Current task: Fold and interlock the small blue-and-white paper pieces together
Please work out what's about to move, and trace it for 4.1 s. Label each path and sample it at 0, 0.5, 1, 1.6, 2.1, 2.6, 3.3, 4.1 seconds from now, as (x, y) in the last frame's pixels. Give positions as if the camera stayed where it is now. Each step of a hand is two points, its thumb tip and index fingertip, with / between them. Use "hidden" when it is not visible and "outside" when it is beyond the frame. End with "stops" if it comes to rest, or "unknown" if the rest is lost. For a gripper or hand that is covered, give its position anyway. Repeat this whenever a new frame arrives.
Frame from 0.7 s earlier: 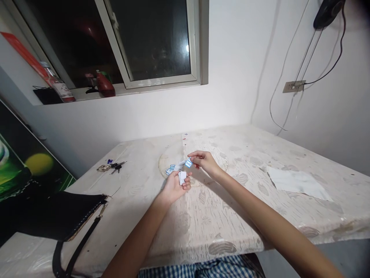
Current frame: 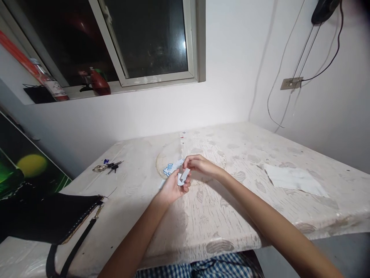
stack of blue-and-white paper pieces: (181, 180) (183, 183) (181, 183) (184, 179) (186, 175) (185, 181) (176, 179) (183, 180)
blue-and-white paper piece: hidden hidden hidden hidden hidden hidden (184, 160) (183, 177)
left hand: (184, 169)/(190, 174) (186, 171)/(189, 176) (187, 173)/(184, 178) (181, 164)/(189, 173) (189, 174)/(190, 170) (190, 178)/(187, 174) (182, 175)/(180, 169) (184, 170)/(186, 171)
right hand: (188, 167)/(186, 168) (184, 178)/(182, 170) (185, 179)/(179, 175) (185, 179)/(176, 170) (193, 168)/(186, 165) (190, 168)/(183, 163) (186, 161)/(187, 161) (185, 172)/(181, 173)

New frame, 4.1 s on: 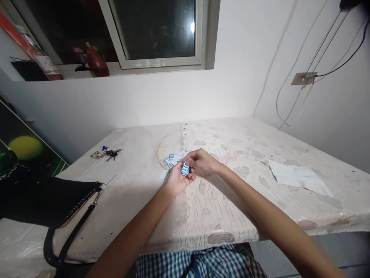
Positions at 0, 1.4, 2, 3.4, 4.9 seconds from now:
stack of blue-and-white paper pieces: (185, 171) (155, 151) (179, 162) (159, 154) (171, 159)
blue-and-white paper piece: hidden (169, 155) (180, 158) hidden hidden
left hand: (186, 161)/(189, 162) (154, 145)/(156, 143) (183, 155)/(183, 156) (158, 146)/(160, 148) (172, 150)/(173, 153)
right hand: (188, 163)/(184, 163) (172, 154)/(169, 152) (181, 155)/(181, 152) (185, 159)/(181, 154) (190, 156)/(188, 153)

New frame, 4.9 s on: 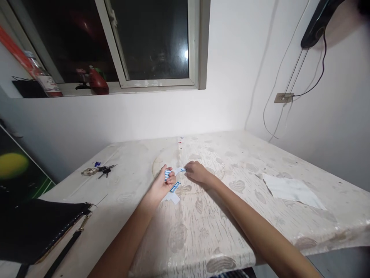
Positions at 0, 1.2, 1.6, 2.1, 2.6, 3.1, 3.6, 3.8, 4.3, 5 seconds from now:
stack of blue-and-white paper pieces: (168, 175) (177, 183) (179, 185) (152, 170) (153, 171) (153, 172) (173, 178) (177, 182) (179, 186) (145, 164)
blue-and-white paper piece: (183, 170) (179, 180) hidden hidden hidden hidden hidden hidden hidden hidden
blue-and-white paper piece: (175, 198) (175, 198) (175, 198) (175, 198) (164, 200) (166, 200) (183, 174) (184, 176) hidden hidden
left hand: (169, 166)/(170, 169) (178, 169)/(183, 174) (185, 173)/(181, 178) (150, 162)/(152, 164) (151, 162)/(154, 165) (153, 163)/(155, 165) (177, 167)/(179, 172) (181, 169)/(184, 174) (184, 173)/(181, 175) (142, 157)/(147, 157)
right hand: (187, 171)/(185, 168) (183, 176)/(180, 180) (183, 181)/(178, 181) (171, 204)/(175, 200) (169, 199)/(173, 196) (176, 200)/(176, 200) (188, 174)/(179, 170) (185, 170)/(177, 172) (182, 179)/(176, 180) (164, 203)/(166, 194)

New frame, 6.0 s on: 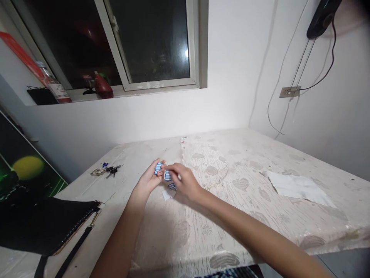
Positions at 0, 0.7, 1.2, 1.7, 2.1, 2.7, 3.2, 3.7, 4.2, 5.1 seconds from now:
stack of blue-and-white paper pieces: (158, 168) (180, 181) (160, 171) (158, 171) (159, 171) (168, 174) (177, 177) (179, 182) (178, 176) (165, 174)
blue-and-white paper piece: (167, 176) (179, 177) hidden hidden hidden hidden hidden hidden hidden hidden
blue-and-white paper piece: hidden hidden hidden (178, 182) (182, 178) (188, 171) (183, 172) (179, 178) hidden hidden
blue-and-white paper piece: hidden hidden (173, 187) (173, 187) (173, 187) (173, 187) hidden hidden hidden (182, 168)
left hand: (162, 159)/(163, 161) (183, 174)/(183, 172) (164, 165)/(164, 165) (161, 166)/(160, 164) (163, 165)/(162, 165) (170, 167)/(172, 168) (179, 168)/(181, 171) (183, 173)/(182, 173) (180, 171)/(181, 174) (165, 166)/(169, 167)
right hand: (172, 174)/(163, 171) (183, 175)/(178, 172) (181, 175)/(177, 170) (178, 186)/(173, 184) (180, 179)/(176, 177) (187, 168)/(183, 159) (184, 168)/(182, 158) (182, 175)/(175, 171) (183, 179)/(172, 170) (185, 167)/(181, 166)

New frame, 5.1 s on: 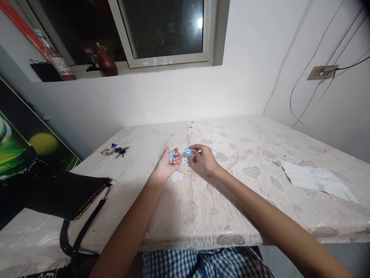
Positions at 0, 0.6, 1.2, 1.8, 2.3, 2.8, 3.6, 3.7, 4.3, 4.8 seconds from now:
stack of blue-and-white paper pieces: (172, 156) (185, 164) (173, 154) (165, 153) (164, 153) (176, 156) (188, 166) (188, 166) (186, 166) (186, 164)
blue-and-white paper piece: (189, 151) (186, 163) hidden hidden hidden hidden hidden hidden hidden hidden
blue-and-white paper piece: (177, 176) (177, 176) (177, 176) (171, 178) (166, 179) (189, 151) (192, 159) (191, 159) hidden hidden
left hand: (172, 148)/(176, 149) (189, 155)/(188, 156) (173, 144)/(178, 146) (163, 144)/(168, 144) (162, 144)/(166, 144) (175, 147)/(181, 150) (190, 154)/(193, 155) (191, 155)/(193, 156) (188, 152)/(190, 157) (182, 150)/(189, 158)
right hand: (193, 150)/(188, 149) (188, 158)/(183, 156) (191, 153)/(187, 149) (170, 185)/(173, 177) (173, 179)/(173, 180) (192, 152)/(190, 145) (192, 161)/(187, 157) (192, 162)/(185, 160) (189, 160)/(185, 153) (187, 170)/(187, 163)

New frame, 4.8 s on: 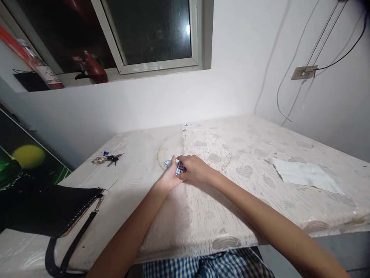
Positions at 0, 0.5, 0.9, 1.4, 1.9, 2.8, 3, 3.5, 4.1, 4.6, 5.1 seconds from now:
stack of blue-and-white paper pieces: (180, 168) (179, 163) (190, 164) (193, 167) (192, 168) (193, 168) (193, 168) (194, 167) (195, 169) stops
left hand: (175, 154)/(182, 163) (176, 152)/(183, 161) (178, 153)/(181, 156) (191, 167)/(194, 167) (191, 165)/(191, 167) (187, 168)/(190, 166) (188, 168)/(191, 166) (189, 168)/(193, 165) (192, 169)/(194, 166) (193, 166)/(195, 169) (197, 167)/(197, 166)
right hand: (180, 175)/(180, 167) (179, 168)/(174, 163) (194, 166)/(188, 162) (198, 168)/(191, 166) (198, 168)/(190, 167) (197, 169)/(192, 169) (198, 169)/(192, 169) (199, 169)/(194, 169) (200, 170)/(195, 170) (199, 170)/(194, 167) (201, 169)/(195, 166)

